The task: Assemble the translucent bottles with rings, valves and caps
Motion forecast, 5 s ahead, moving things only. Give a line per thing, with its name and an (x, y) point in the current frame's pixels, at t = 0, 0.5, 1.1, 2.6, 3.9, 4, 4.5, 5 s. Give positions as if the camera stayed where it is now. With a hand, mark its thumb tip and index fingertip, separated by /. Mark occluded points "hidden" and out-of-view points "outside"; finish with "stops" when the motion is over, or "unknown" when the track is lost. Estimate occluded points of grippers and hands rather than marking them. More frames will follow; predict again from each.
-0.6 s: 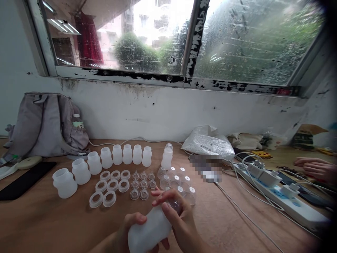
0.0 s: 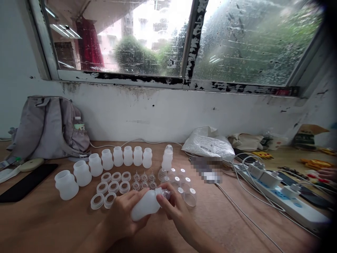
translucent white bottle: (145, 205) (134, 211) (132, 195) (155, 161) stops
translucent screw ring: (159, 195) (154, 200) (156, 186) (146, 217) (146, 212) (146, 212) (147, 216) (144, 221)
clear nipple valve: (166, 194) (160, 197) (163, 186) (148, 213) (151, 209) (151, 210) (151, 213) (150, 217)
left hand: (148, 215)/(151, 192) (134, 197)/(142, 226) (129, 181)/(144, 196) (152, 226)/(150, 209) (145, 214)/(152, 203) (146, 216)/(152, 204) (147, 219)/(154, 207) (143, 227)/(146, 216)
right hand: (159, 196)/(158, 195) (163, 190)/(164, 195) (167, 186)/(166, 188) (158, 156)/(159, 156) (152, 212)/(153, 211) (152, 213)/(154, 214) (154, 222)/(154, 218) (156, 226)/(150, 218)

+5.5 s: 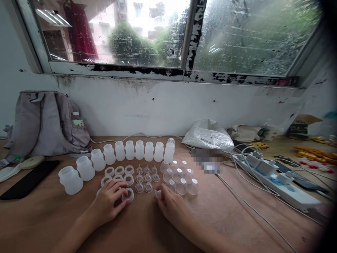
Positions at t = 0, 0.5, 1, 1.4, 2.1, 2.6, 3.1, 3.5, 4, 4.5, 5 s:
clear nipple valve: (158, 194) (156, 190) (157, 187) stops
translucent white bottle: (169, 154) (169, 154) (169, 154) (169, 154) (169, 154) (169, 154) (169, 154) (175, 145) (144, 176) (138, 181) (134, 178)
translucent screw ring: (170, 146) (170, 146) (170, 146) (170, 146) (170, 146) (170, 146) (170, 147) (180, 136) (152, 157) (150, 157) (146, 157)
clear nipple valve: (171, 141) (171, 141) (171, 141) (171, 141) (171, 141) (171, 141) (171, 143) (183, 131) (156, 148) (156, 148) (152, 149)
clear dome cap: (171, 141) (171, 141) (171, 141) (171, 141) (171, 141) (171, 141) (171, 143) (183, 131) (157, 148) stops
left hand: (126, 198)/(128, 197) (124, 194)/(126, 192) (124, 194)/(126, 193) (124, 194)/(126, 193) (125, 196)/(126, 195) (124, 194)/(128, 187) (147, 176)/(151, 172) (167, 160)/(162, 141) (159, 165)/(156, 163) (153, 169)/(157, 170) (145, 166)/(152, 170)
right hand: (160, 196)/(157, 193) (159, 197)/(157, 197) (161, 195)/(156, 196) (161, 195)/(157, 196) (161, 194)/(158, 196) (173, 156)/(172, 149) (168, 149)/(170, 140) (175, 136)/(183, 125) (153, 153)/(156, 142) (156, 155)/(156, 141) (156, 156)/(156, 139)

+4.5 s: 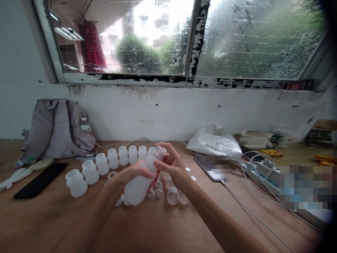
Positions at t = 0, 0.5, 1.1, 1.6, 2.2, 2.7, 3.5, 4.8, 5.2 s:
translucent white bottle: (138, 186) (134, 184) (135, 181) (133, 173) (138, 177) (140, 171) (154, 177) (147, 169) (145, 169)
translucent screw ring: (150, 163) (146, 163) (145, 165) (141, 163) (145, 171) (147, 165) (162, 171) (154, 163) (153, 163)
clear nipple valve: (156, 155) (153, 155) (152, 157) (149, 156) (152, 167) (155, 162) (170, 164) (161, 159) (159, 158)
clear dome cap: (157, 154) (155, 153) (156, 153) (177, 146) (197, 171) stops
left hand: (153, 175)/(157, 176) (145, 172)/(152, 176) (152, 177)/(149, 174) (144, 171)/(137, 168) (147, 181)/(138, 177) (149, 172)/(143, 168) (164, 186)/(161, 176) (152, 171)/(149, 164) (156, 177)/(149, 167)
right hand: (155, 161)/(157, 147) (155, 163)/(156, 146) (157, 165)/(156, 145) (173, 150)/(177, 140) (198, 175)/(192, 170) (161, 173)/(155, 161) (157, 159)/(166, 165) (161, 154)/(166, 161) (163, 154)/(164, 159)

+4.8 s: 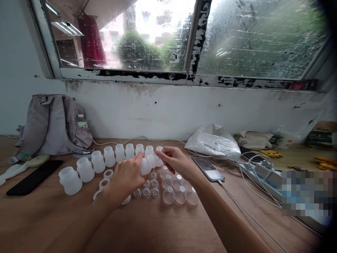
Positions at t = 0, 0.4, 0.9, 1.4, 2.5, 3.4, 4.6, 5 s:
translucent white bottle: (142, 168) (140, 168) (133, 159) (133, 159) (169, 158) (169, 153) stops
translucent screw ring: (150, 162) (148, 161) (147, 158) (144, 209) (149, 209) (146, 160) (154, 155) (153, 155)
clear nipple valve: (157, 157) (155, 156) (155, 154) (145, 202) hidden (148, 157) (137, 165) (138, 165)
left hand: (147, 170)/(144, 162) (151, 176)/(144, 166) (137, 169)/(134, 153) (134, 171)/(135, 155) (148, 215)/(151, 204) (143, 159)/(147, 157) (136, 167)/(140, 162) (136, 168)/(142, 165)
right hand: (156, 153)/(162, 160) (158, 153)/(160, 157) (160, 154)/(158, 154) (149, 196)/(146, 189) (173, 154)/(171, 153) (147, 164)/(146, 155) (155, 162)/(153, 151) (155, 163)/(153, 152)

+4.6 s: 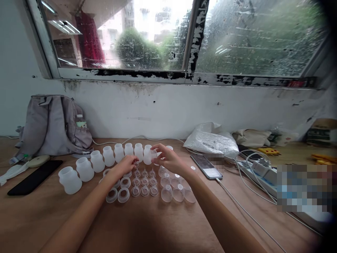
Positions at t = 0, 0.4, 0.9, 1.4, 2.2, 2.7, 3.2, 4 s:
translucent screw ring: (123, 195) (123, 195) (123, 195) (123, 195) hidden hidden (142, 205) (146, 206)
clear nipple valve: (154, 190) (154, 190) (154, 190) hidden hidden hidden (152, 201) (150, 205)
translucent screw ring: (151, 155) (150, 154) (140, 163) (117, 175) (84, 192) stops
clear nipple valve: (136, 164) (137, 165) (136, 168) (135, 173) stops
left hand: (135, 166)/(139, 161) (135, 168)/(141, 164) (136, 170)/(140, 162) (94, 185)/(97, 182) (134, 209)/(140, 203) (125, 201)/(125, 199) (142, 217)/(141, 202) (146, 201)/(148, 200)
right hand: (153, 161)/(151, 151) (153, 162)/(151, 151) (142, 169)/(146, 159) (153, 205)/(149, 205) (156, 206)/(153, 204) (153, 209)/(146, 196) (157, 211)/(147, 202) (154, 213)/(148, 207)

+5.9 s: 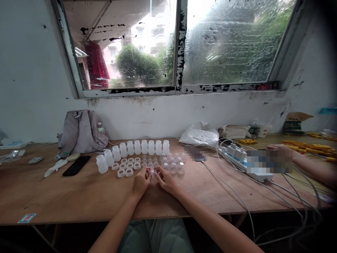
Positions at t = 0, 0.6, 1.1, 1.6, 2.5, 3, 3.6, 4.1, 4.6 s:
translucent white bottle: (102, 164) (102, 164) (102, 164) (103, 161) (146, 177) (145, 177) (147, 180) (145, 177) (148, 180)
left hand: (150, 174)/(152, 170) (146, 173)/(151, 168) (132, 162)/(129, 157) (110, 162)/(102, 158) (146, 181)/(147, 170) (146, 181)/(147, 170) (146, 182)/(151, 174) (146, 182)/(149, 172) (148, 185)/(149, 172)
right hand: (156, 174)/(153, 171) (156, 172)/(155, 173) (158, 171)/(158, 175) (158, 170)/(157, 172) (159, 168)/(161, 177) (154, 175)/(154, 172) (152, 174)/(158, 182) (151, 177)/(153, 176) (158, 166)/(161, 175)

